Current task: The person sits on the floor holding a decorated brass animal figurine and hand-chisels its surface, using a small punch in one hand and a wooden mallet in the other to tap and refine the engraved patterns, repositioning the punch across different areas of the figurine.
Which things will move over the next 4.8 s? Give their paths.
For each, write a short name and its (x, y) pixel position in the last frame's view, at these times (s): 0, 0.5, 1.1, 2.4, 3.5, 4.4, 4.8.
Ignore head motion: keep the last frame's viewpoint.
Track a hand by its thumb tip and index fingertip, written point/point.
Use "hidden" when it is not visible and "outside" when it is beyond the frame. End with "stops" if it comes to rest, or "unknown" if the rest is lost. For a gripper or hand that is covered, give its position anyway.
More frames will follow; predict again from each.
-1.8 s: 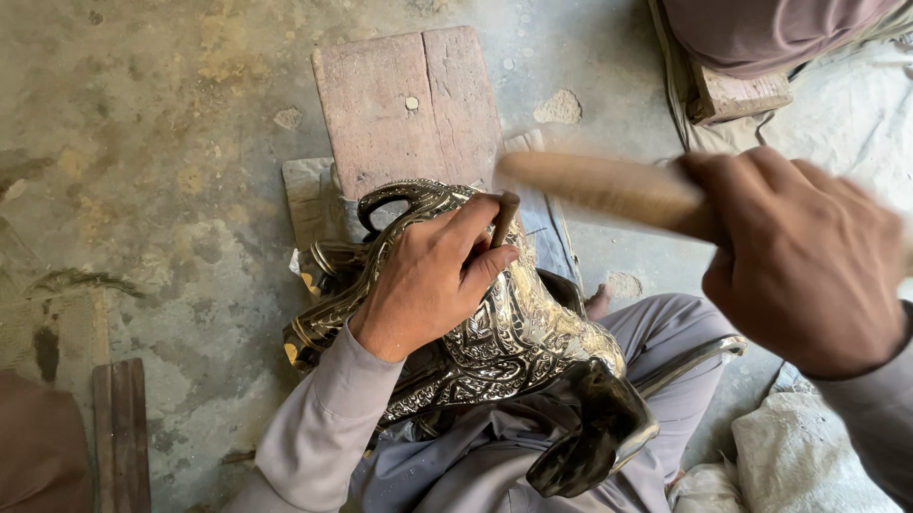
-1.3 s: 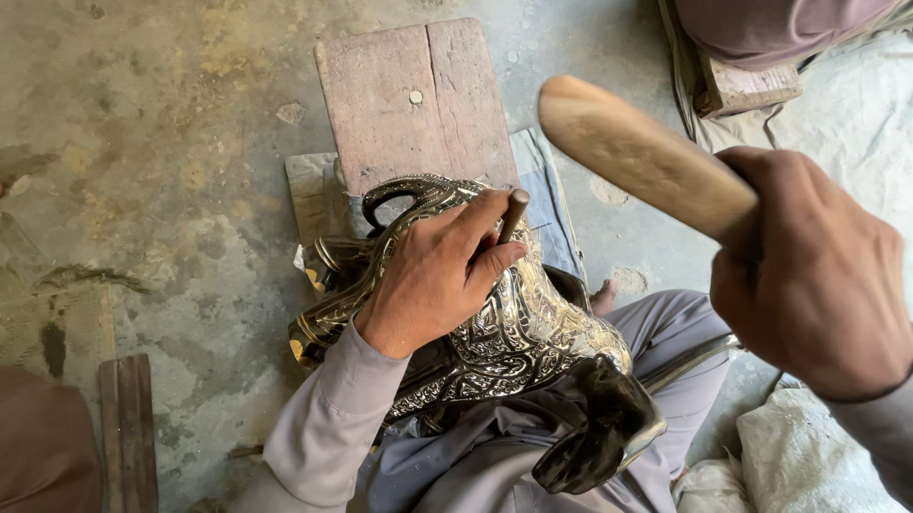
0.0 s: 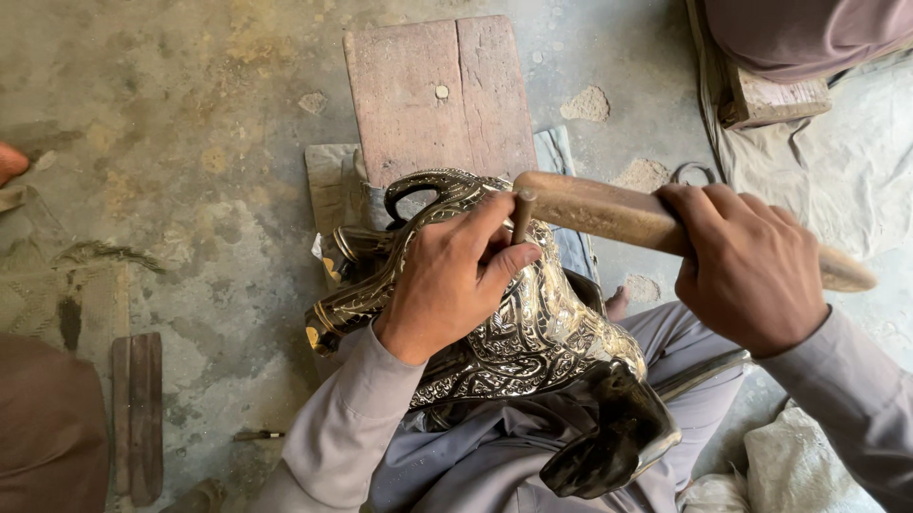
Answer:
wooden mallet stick: (678, 228) (704, 166) (720, 169) (713, 212) (696, 200) (696, 215) (703, 220)
small metal punch chisel: (521, 222) (519, 221) (517, 223) (527, 227) (514, 231) (513, 238) (517, 241)
left hand: (544, 247)/(522, 209) (539, 245)/(516, 209) (534, 245)/(513, 215) (544, 253)/(530, 202) (531, 258)/(516, 215) stops
right hand: (684, 217)/(671, 188) (706, 198)/(706, 135) (712, 211)/(724, 144) (747, 228)/(732, 176) (735, 216)/(708, 172) (734, 228)/(731, 167) (739, 225)/(730, 175)

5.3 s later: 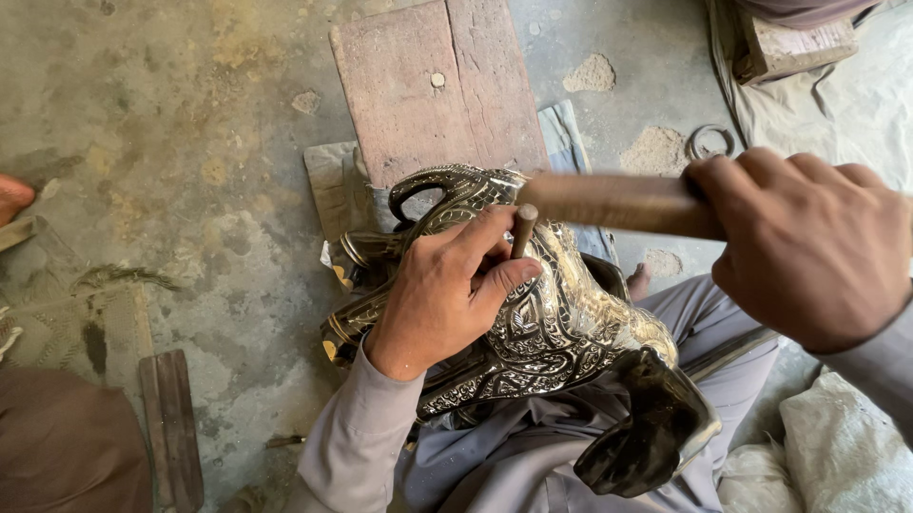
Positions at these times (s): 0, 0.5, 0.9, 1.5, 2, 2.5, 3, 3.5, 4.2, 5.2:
wooden mallet stick: (706, 208) (739, 165) (728, 184) (716, 192) (790, 300) (745, 338) (757, 338) (797, 305) (738, 158) (620, 163)
small metal punch chisel: (521, 237) (519, 238) (519, 238) (515, 235) (346, 372) (386, 427) (420, 418) (431, 310) (483, 274) (489, 268)
left hand: (540, 266)/(523, 212) (538, 265)/(522, 218) (538, 266)/(524, 218) (537, 261)/(522, 217) (368, 372)/(355, 370) (401, 428)/(384, 418) (438, 414)/(420, 418) (451, 309)/(413, 279) (501, 266)/(485, 260) (512, 262)/(496, 251)
right hand: (732, 206)/(719, 178) (737, 183)/(729, 125) (736, 200)/(727, 131) (743, 207)/(729, 142) (744, 328)/(769, 311) (707, 339)/(718, 338) (708, 347)/(722, 335) (749, 334)/(769, 320) (734, 153)/(672, 113) (652, 131)/(565, 97)

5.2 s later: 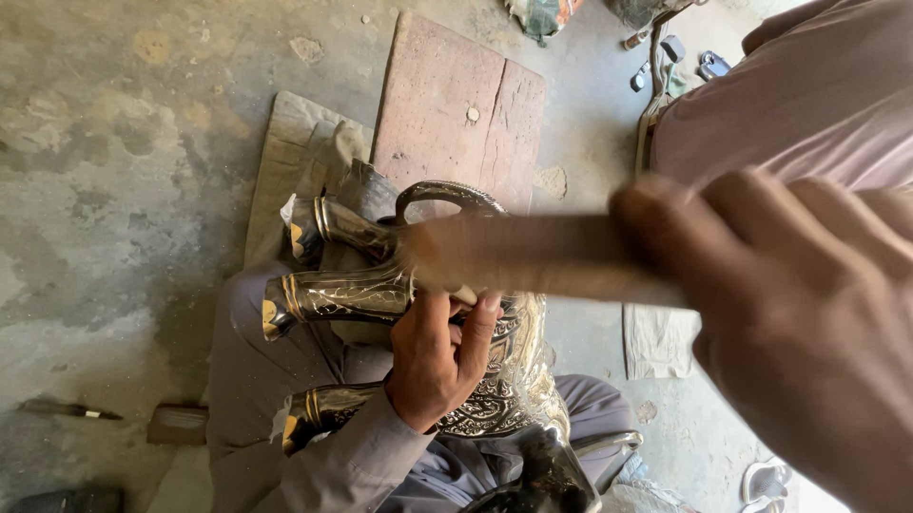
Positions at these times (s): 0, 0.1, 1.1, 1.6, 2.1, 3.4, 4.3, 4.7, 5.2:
wooden mallet stick: (656, 262) (656, 263) (620, 266) (666, 278) (680, 239) (636, 249) (600, 272) (621, 233) (643, 146)
small metal punch chisel: (465, 295) hidden hidden (468, 300) (457, 291) hidden hidden (445, 290) (461, 282)
left hand: (491, 300)/(477, 283) (489, 303)/(478, 280) (493, 309)/(479, 293) (491, 300)/(475, 283) (485, 292)/(470, 287) (486, 299)/(473, 282) (489, 305)/(473, 288) (473, 289)/(467, 281) (490, 289)/(472, 277)
right hand: (688, 251)/(643, 193) (671, 252)/(623, 213) (680, 282)/(654, 221) (673, 259)/(646, 218) (682, 232)/(667, 205) (666, 242)/(625, 203) (622, 259)/(577, 210) (667, 237)/(639, 189) (656, 213)/(639, 139)

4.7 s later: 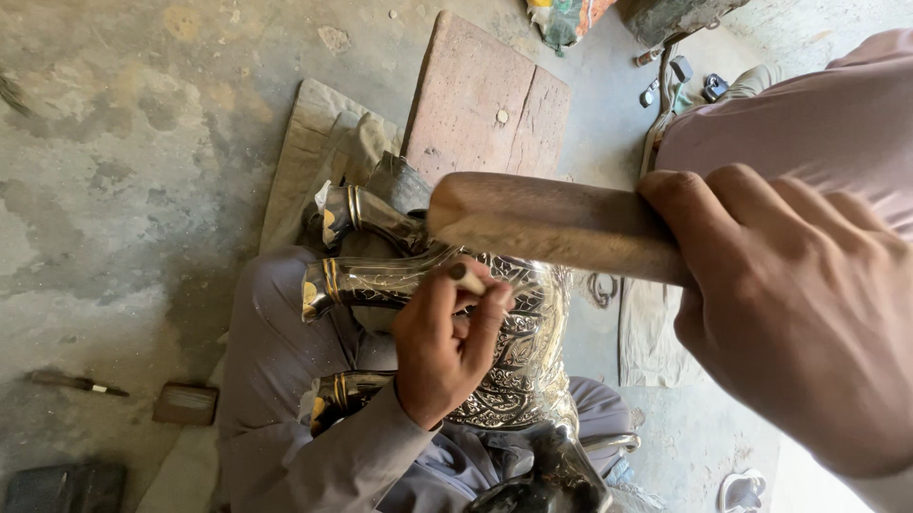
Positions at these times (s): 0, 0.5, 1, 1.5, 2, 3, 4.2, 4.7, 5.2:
wooden mallet stick: (649, 239) (681, 159) (652, 214) (661, 225) (653, 226) (652, 212) (624, 219) (638, 211) (640, 202)
small metal punch chisel: (474, 284) (489, 276) stops
left hand: (501, 284)/(496, 276) (517, 285)/(500, 273) (516, 290)/(499, 276) (520, 289)/(506, 274) (518, 292)/(500, 288) (521, 287)/(508, 277) (515, 299)/(495, 284) stops
right hand: (694, 246)/(670, 199) (687, 223)/(679, 151) (708, 220)/(669, 169) (678, 203)/(644, 164) (691, 223)/(661, 186) (697, 216)/(652, 163) (684, 211)/(627, 161) (669, 198)/(650, 160) (665, 206)/(637, 162)

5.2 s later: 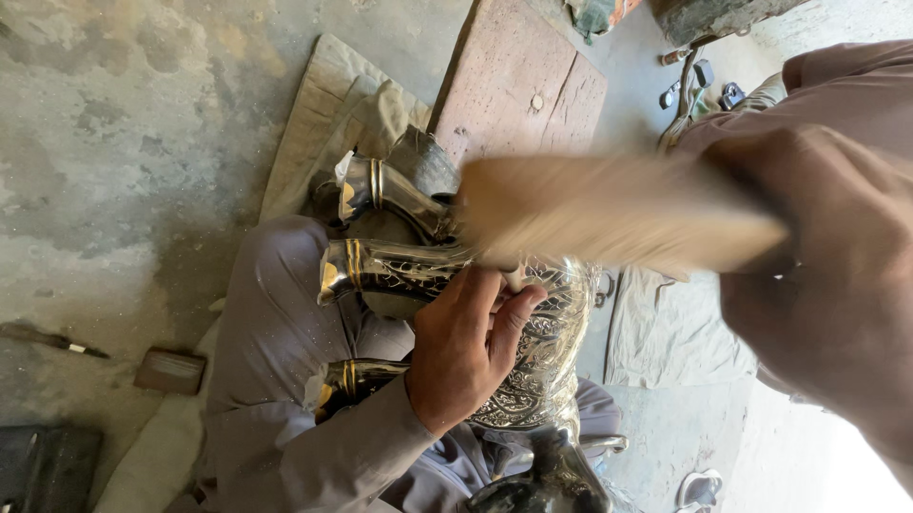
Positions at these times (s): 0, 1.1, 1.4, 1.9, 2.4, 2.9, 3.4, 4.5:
wooden mallet stick: (692, 214) (685, 185) (646, 191) (661, 258) (643, 354) (702, 353) (617, 298) (624, 306)
small metal punch chisel: (514, 278) (513, 274) (503, 273) (470, 304) (377, 301) (518, 275) (513, 278) (501, 286)
left hand: (542, 293)/(521, 279) (536, 295)/(519, 286) (532, 294)/(510, 290) (476, 293)/(461, 284) (413, 325)/(385, 291) (520, 306)/(528, 267) (512, 305)/(518, 270) (496, 302)/(517, 268)
right hand: (717, 221)/(699, 171) (723, 208)/(691, 142) (703, 204)/(683, 164) (713, 259)/(708, 218) (604, 382)/(602, 378) (628, 392)/(660, 375) (616, 320)/(656, 303) (632, 344)/(671, 327)

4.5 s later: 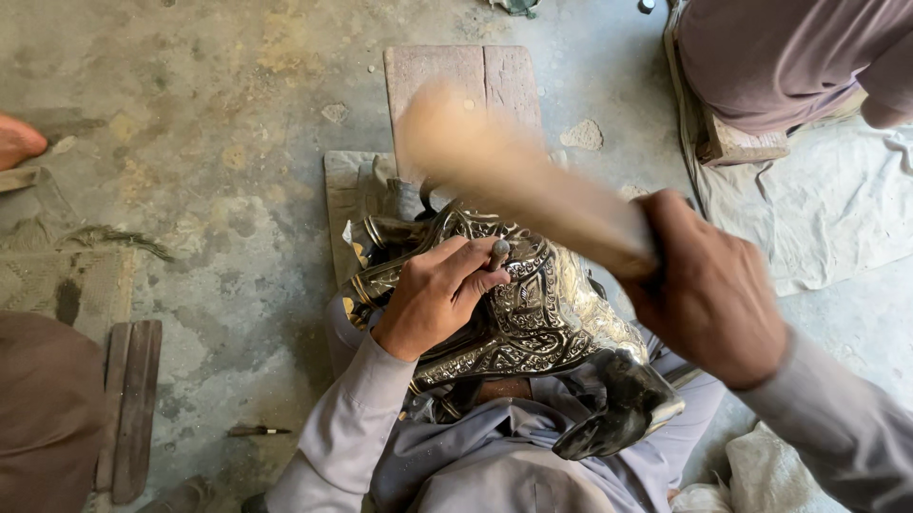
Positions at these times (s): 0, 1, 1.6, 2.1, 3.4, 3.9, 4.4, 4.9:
wooden mallet stick: (592, 221) (582, 205) (537, 180) (472, 185) (477, 205) (522, 210) (497, 189) (510, 192)
small metal punch chisel: (496, 259) (453, 260) (458, 250) (451, 252) (451, 256) (428, 264) (471, 271) (467, 269)
left hand: (502, 274)/(498, 239) (485, 267)/(469, 265) (487, 260)/(465, 259) (480, 262)/(459, 265) (478, 267)/(457, 266) (454, 265)/(438, 264) (494, 284)/(478, 264) (490, 284)/(475, 266)
right hand: (620, 248)/(643, 216) (605, 258)/(628, 197) (539, 183)/(536, 155) (540, 193)/(533, 166) (542, 222)/(542, 181) (546, 199)/(555, 172) (575, 230)/(567, 175) (575, 214)/(573, 190)

